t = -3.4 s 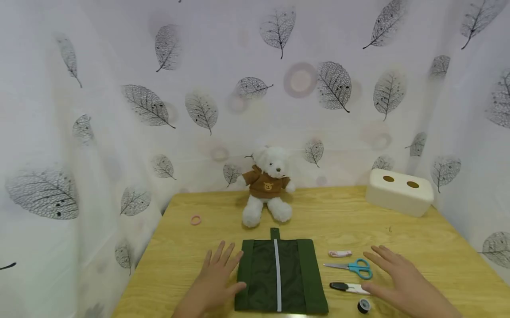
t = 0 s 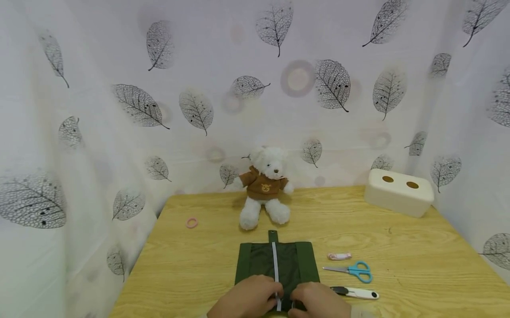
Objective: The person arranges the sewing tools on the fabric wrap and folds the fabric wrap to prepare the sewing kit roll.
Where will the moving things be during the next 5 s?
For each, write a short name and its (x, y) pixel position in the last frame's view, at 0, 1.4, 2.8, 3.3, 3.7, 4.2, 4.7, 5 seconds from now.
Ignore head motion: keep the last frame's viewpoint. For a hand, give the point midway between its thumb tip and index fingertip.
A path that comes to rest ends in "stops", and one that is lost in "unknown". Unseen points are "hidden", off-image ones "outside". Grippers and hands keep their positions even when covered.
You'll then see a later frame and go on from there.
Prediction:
white thread snips with black cap: (355, 292) (355, 292) (355, 292) (355, 292) (356, 291) (355, 290) (346, 286) (332, 287)
right hand: (289, 313) (281, 311) (307, 295) (340, 288) (345, 292) (350, 296) (339, 291) (326, 292)

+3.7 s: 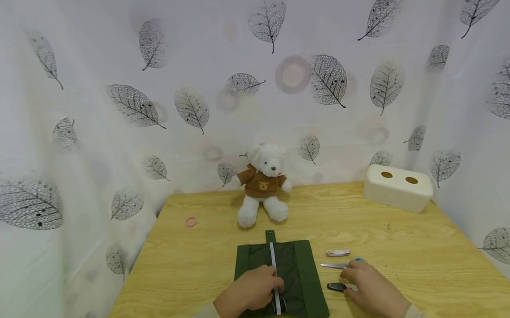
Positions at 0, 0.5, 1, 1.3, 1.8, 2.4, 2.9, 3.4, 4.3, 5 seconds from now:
white thread snips with black cap: (349, 288) (349, 287) (339, 284) (326, 285) (311, 289) (298, 289) (289, 288) (281, 288) stops
right hand: (342, 289) (347, 293) (336, 288) (323, 289) (311, 293) (299, 294) (292, 293) (289, 294) (290, 294) (292, 288)

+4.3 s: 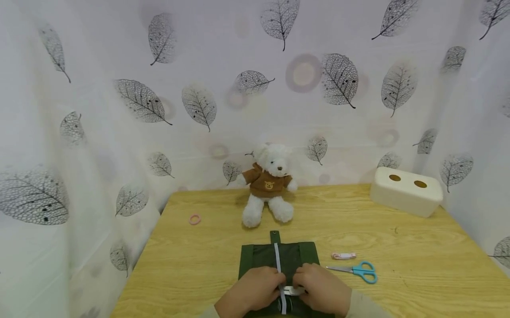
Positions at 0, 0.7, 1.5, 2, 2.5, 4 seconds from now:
blue-handled scissors: (354, 269) (354, 269) (357, 269) (357, 270) (357, 270) (319, 276)
left hand: (283, 293) (285, 292) (284, 281) stops
right hand: (295, 296) (298, 291) (354, 272) (356, 272) (358, 272) (328, 281)

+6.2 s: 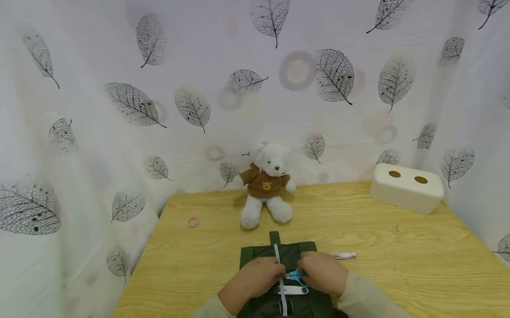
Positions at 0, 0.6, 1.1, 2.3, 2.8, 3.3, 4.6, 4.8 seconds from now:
folded pink-white measuring tape: (343, 255) (343, 255) (343, 255) (344, 256) (345, 259) (331, 257) (291, 260) (290, 260)
left hand: (283, 282) (283, 281) (282, 280) (277, 268) (275, 271) (278, 268) (280, 264) (280, 264)
right hand: (304, 280) (300, 282) (298, 279) (345, 261) (348, 261) (335, 261) (297, 265) (297, 264)

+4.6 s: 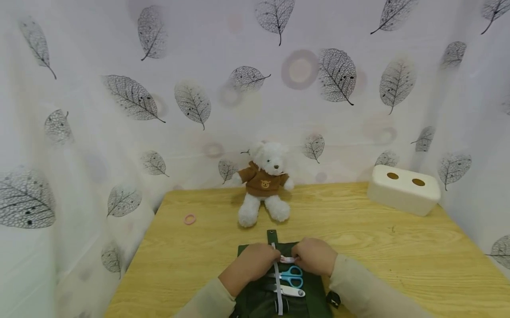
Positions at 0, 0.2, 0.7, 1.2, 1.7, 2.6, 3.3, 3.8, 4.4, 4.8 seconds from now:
green fabric wrap: (280, 280) (280, 280) (280, 280) (280, 280) (280, 280) (280, 280) (279, 280) (278, 272) stops
folded pink-white measuring tape: (289, 260) (288, 260) (286, 260) (280, 264) stops
left hand: (278, 263) (278, 263) (276, 263) (277, 264) (275, 267) (276, 288) (281, 312) (275, 304) (282, 291) (280, 286)
right hand: (295, 264) (295, 264) (295, 262) (288, 267) (286, 267) (288, 293) outside (292, 303) (289, 286) (290, 279)

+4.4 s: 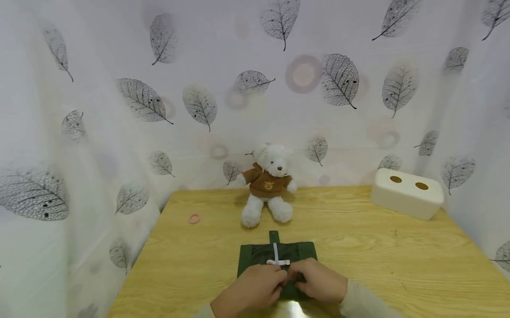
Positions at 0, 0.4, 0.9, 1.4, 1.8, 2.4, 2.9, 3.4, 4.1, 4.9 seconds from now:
left hand: (283, 290) (282, 285) (283, 280) (280, 278) (280, 271) (280, 264) (278, 257) (278, 262) stops
right hand: (290, 285) (292, 278) (291, 290) (293, 281) (291, 273) (288, 265) (285, 263) (285, 259) (279, 252) (277, 258)

